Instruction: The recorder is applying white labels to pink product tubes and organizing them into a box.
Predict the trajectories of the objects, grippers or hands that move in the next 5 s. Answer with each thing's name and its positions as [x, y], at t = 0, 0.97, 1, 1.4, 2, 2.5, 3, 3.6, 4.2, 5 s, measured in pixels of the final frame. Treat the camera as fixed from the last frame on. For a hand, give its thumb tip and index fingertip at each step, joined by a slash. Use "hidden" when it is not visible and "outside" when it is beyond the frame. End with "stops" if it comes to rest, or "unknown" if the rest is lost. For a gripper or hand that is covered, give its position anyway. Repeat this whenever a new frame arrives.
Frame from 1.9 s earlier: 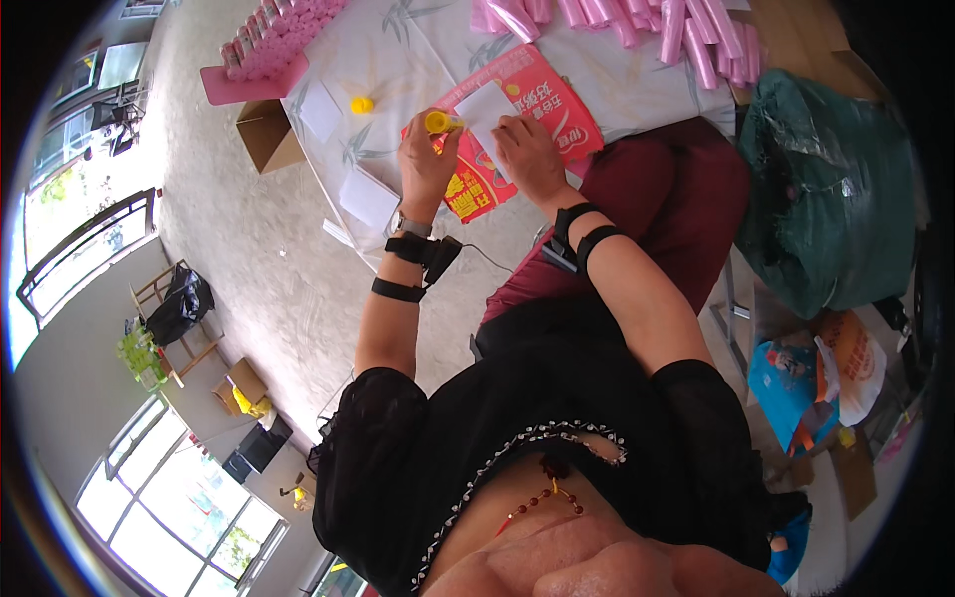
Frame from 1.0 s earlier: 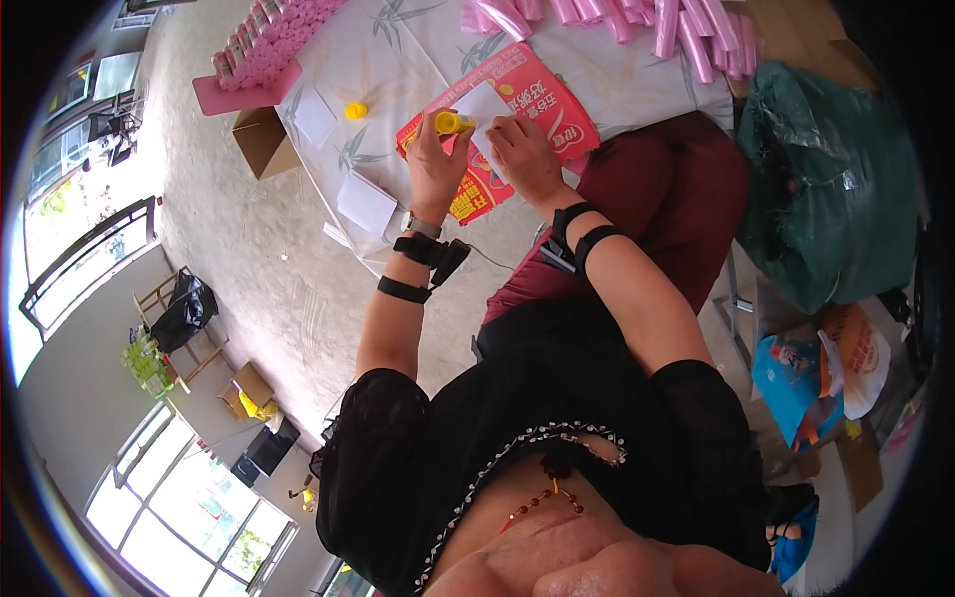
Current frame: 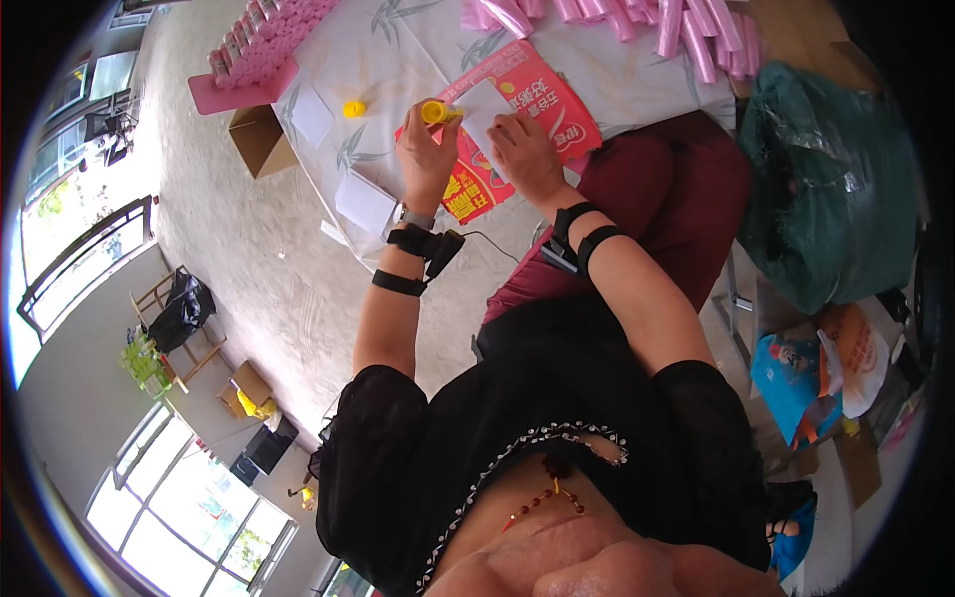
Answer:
yellow glue stick: [440, 113] [442, 102] [438, 105] [445, 95] [489, 136] [500, 135] [469, 133] [453, 103] [442, 100] [434, 114]
left hand: [461, 116]/[444, 103] [466, 101]/[447, 92] [461, 106]/[442, 97] [465, 99]/[447, 89] [489, 147]/[480, 134] [513, 167]/[494, 135] [469, 155]/[448, 142] [475, 106]/[455, 93] [461, 103]/[443, 94] [454, 116]/[437, 106]

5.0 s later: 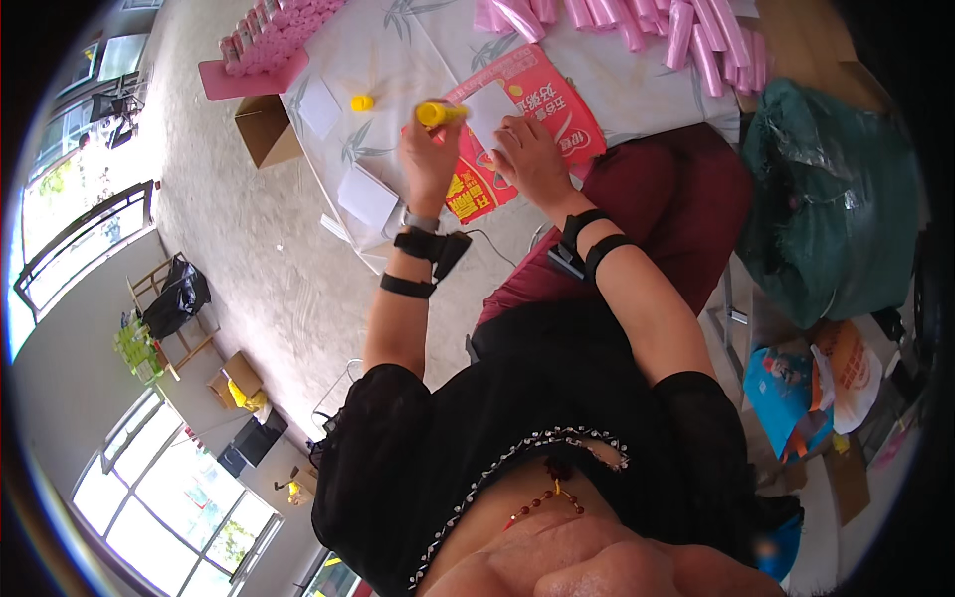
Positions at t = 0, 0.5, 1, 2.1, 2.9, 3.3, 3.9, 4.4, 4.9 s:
yellow glue stick: [440, 113] [456, 116] [467, 120] [471, 89] [487, 104] [461, 72] [471, 96] [458, 91] [450, 110]
left hand: [460, 116]/[444, 105] [473, 119]/[457, 107] [486, 124]/[469, 110] [487, 94]/[472, 85] [508, 110]/[491, 96] [483, 78]/[466, 71] [491, 101]/[475, 89] [475, 95]/[458, 83] [466, 115]/[449, 104]
right hand: [497, 154]/[498, 137] [498, 155]/[499, 135] [497, 154]/[501, 134] [513, 174]/[502, 142] stops

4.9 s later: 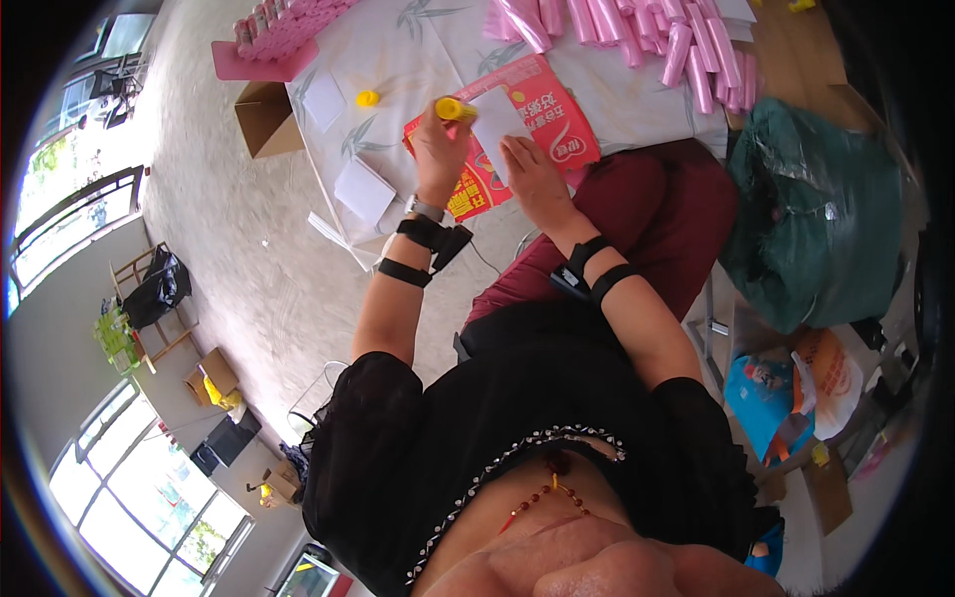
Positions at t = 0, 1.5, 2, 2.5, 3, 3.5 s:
yellow glue stick: [455, 110] hidden hidden [379, 86] stops
pink tube roll: [724, 52] [724, 52] [724, 52] [746, 55] [737, 304] [682, 482]
left hand: [470, 116]/[454, 105] [385, 88]/[390, 82] [387, 97]/[409, 63] [510, 217]/[523, 165] [620, 224]/[611, 166] [619, 296]/[643, 242]
right hand: [513, 176]/[504, 145] [526, 153]/[520, 128] [719, 72]/[732, 55] [724, 72]/[730, 55] [696, 225]/[672, 147] [691, 344]/[678, 261]

